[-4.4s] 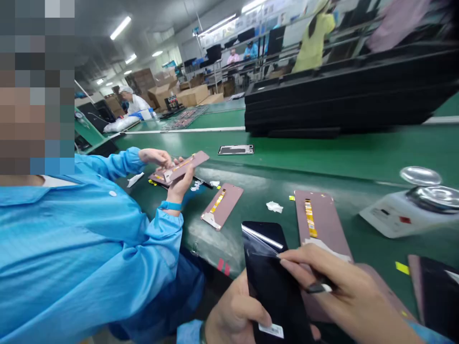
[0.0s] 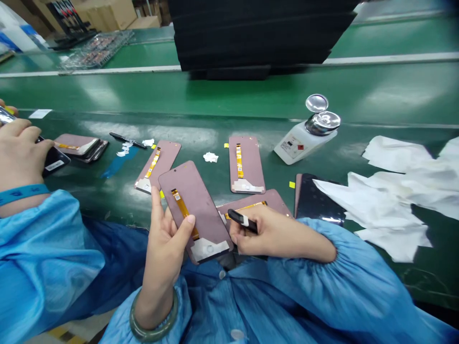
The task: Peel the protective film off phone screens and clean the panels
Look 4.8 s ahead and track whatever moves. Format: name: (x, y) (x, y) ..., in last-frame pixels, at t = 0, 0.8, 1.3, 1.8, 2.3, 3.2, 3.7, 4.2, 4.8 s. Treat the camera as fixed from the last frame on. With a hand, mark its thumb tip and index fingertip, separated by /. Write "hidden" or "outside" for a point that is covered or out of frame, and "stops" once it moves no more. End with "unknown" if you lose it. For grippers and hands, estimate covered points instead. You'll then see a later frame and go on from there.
phone screen panel with pink back: (195, 212) (183, 208) (181, 206) (179, 205) (181, 204) (181, 204) (179, 203) (155, 168) (155, 166)
black tweezers with white band: (242, 221) (257, 247) (250, 232) (253, 219) (259, 220) (257, 229) (265, 222) (275, 231) (291, 204)
left hand: (193, 213)/(151, 187) (186, 206)/(142, 192) (182, 206)/(144, 188) (186, 206)/(146, 182) (185, 205)/(151, 184) (186, 206)/(151, 183) (180, 201)/(156, 181) (154, 158)/(147, 142) (240, 178)/(224, 158)
right hand: (241, 248)/(241, 246) (247, 259)/(254, 260) (224, 236)/(223, 241) (229, 238)/(232, 243) (240, 239)/(244, 244) (233, 232)/(229, 240) (246, 219)/(241, 224) (263, 225)/(248, 214) (279, 203)/(268, 194)

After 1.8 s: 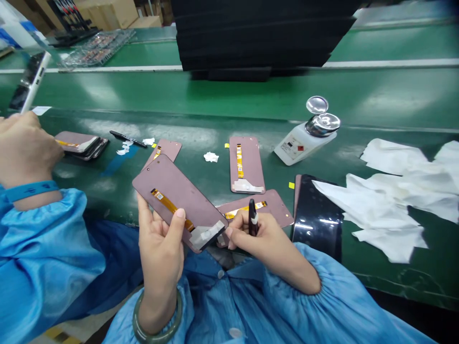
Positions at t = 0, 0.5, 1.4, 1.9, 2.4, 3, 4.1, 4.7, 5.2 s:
phone screen panel with pink back: (179, 204) (182, 203) (181, 203) (180, 202) (156, 168) stops
phone screen panel with pink back: (246, 164) (246, 164) (246, 164) (246, 164) (246, 164) (246, 164) (246, 155) (241, 156) (238, 183)
black tweezers with white band: (252, 219) (259, 219) (257, 229) (265, 222) (274, 231) (291, 204) (309, 165) (325, 181) (312, 175)
left hand: (186, 205)/(146, 181) (186, 204)/(151, 182) (187, 205)/(151, 181) (180, 200)/(156, 179) (154, 157)/(147, 141) (240, 178)/(224, 158) (259, 172)/(240, 145) (252, 169)/(243, 148) (217, 186)/(224, 166)
right hand: (229, 238)/(232, 242) (240, 239)/(243, 244) (232, 232)/(229, 239) (246, 218)/(241, 224) (262, 225)/(247, 214) (278, 203)/(268, 194) (277, 172)/(267, 169) (293, 183)/(274, 176) (287, 167)/(272, 159)

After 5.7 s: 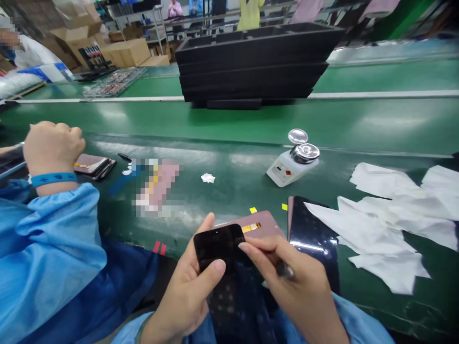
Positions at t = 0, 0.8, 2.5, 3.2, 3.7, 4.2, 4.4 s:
phone screen panel with pink back: (231, 282) (225, 288) hidden hidden (274, 294) (274, 290) (264, 280)
black tweezers with white band: (284, 270) (290, 305) (449, 232) (439, 220) (457, 302) (440, 160) (379, 122)
white wiping cloth: (343, 225) (343, 225) (343, 225) (346, 216) (295, 241) (343, 186) (335, 154)
clear protective film with yellow tab: (231, 282) (227, 290) hidden hidden (274, 301) (273, 297) (264, 287)
left hand: (221, 255)/(208, 218) (216, 265)/(207, 228) unknown
right hand: (247, 249)/(244, 251) (242, 275)/(236, 274) (384, 215)/(379, 214) (380, 213)/(373, 211) (325, 252)/(320, 247) (346, 151)/(349, 149) (323, 136)/(331, 125)

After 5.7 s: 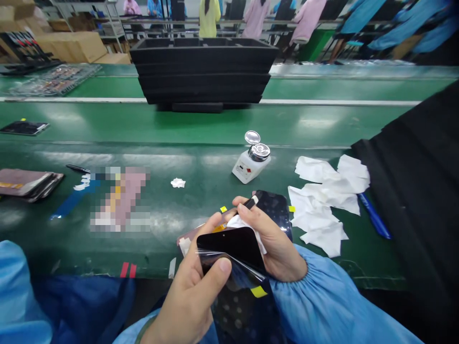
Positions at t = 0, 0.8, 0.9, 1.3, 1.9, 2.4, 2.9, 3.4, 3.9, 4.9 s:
phone screen panel with pink back: (240, 291) (238, 284) (238, 284) (236, 280) (237, 285) (239, 286) (236, 288) (231, 282) (227, 280) (212, 292)
black tweezers with white band: (250, 204) (236, 209) (235, 210) (233, 210) (231, 213) (232, 213) (242, 210) (299, 213) (272, 258) (272, 316)
white wiping cloth: (240, 225) (230, 222) (229, 223) (226, 222) (228, 227) (229, 227) (241, 229) (273, 242) (274, 276) hidden
clear protective film with yellow tab: (242, 299) (240, 291) (239, 291) (236, 287) (238, 292) (240, 294) (238, 295) (232, 289) (228, 285) (213, 297)
left hand: (225, 254)/(215, 218) (219, 246)/(210, 218) (218, 247)/(210, 218) (222, 245)/(214, 217) (226, 250)/(213, 214) (226, 250)/(219, 216) (87, 180)/(97, 179) (220, 247)/(215, 223) (208, 241)/(199, 217) (204, 277)/(190, 228)
right hand: (239, 205)/(233, 204) (230, 207)/(223, 208) (228, 207)/(222, 209) (225, 208)/(220, 210) (226, 213)/(220, 216) (225, 213)/(222, 225) (232, 208)/(231, 214) (267, 214)/(270, 210) (243, 265)/(236, 245) (232, 274)/(217, 270)

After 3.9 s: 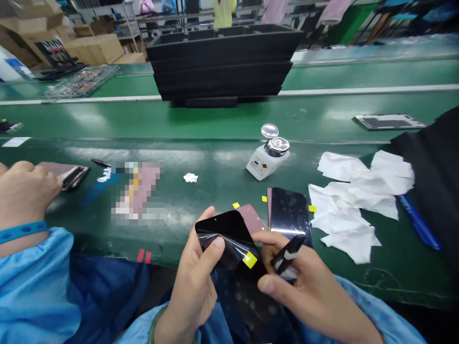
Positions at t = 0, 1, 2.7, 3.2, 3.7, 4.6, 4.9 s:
phone screen panel with pink back: (238, 272) (222, 282) hidden hidden (192, 235) (224, 255) (232, 261)
black tweezers with white band: (287, 255) (285, 311) (205, 327) (197, 311) (190, 298) (278, 249) (281, 219)
clear protective film with yellow tab: (239, 277) (224, 286) (199, 250) (188, 270) (189, 242) (226, 281) (247, 276)
left hand: (220, 233)/(210, 210) (215, 266)/(202, 220) unknown
right hand: (255, 260)/(248, 239) (243, 267)/(228, 261) (208, 266)/(197, 259) (176, 271)/(169, 300) (194, 246)/(192, 258) (240, 245)/(242, 248) (249, 225)/(250, 235)

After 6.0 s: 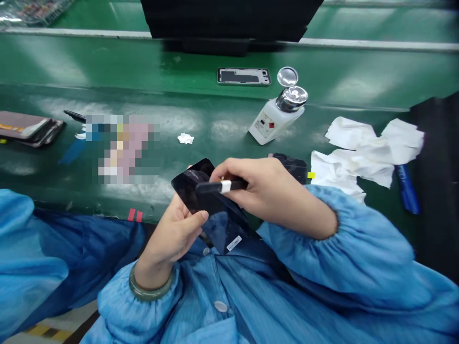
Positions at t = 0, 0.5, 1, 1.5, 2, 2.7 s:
phone screen panel with pink back: (214, 205) (225, 224) (220, 217) (208, 203) (174, 190) (160, 200)
black tweezers with white band: (222, 186) (193, 146) (231, 148) (313, 272) (224, 275) (247, 235)
clear protective film with yellow tab: (215, 210) (199, 223) (220, 217) (208, 203) hidden hidden
left hand: (213, 210)/(204, 180) (216, 214)/(209, 176) (214, 214)/(210, 174) (195, 200)/(191, 168) (92, 185)/(162, 157) (169, 199)/(154, 156)
right hand: (221, 186)/(215, 188) (197, 176)/(186, 163) (220, 165)/(230, 170) (252, 237)/(259, 249) (231, 232)/(210, 227) (218, 230)/(214, 232)

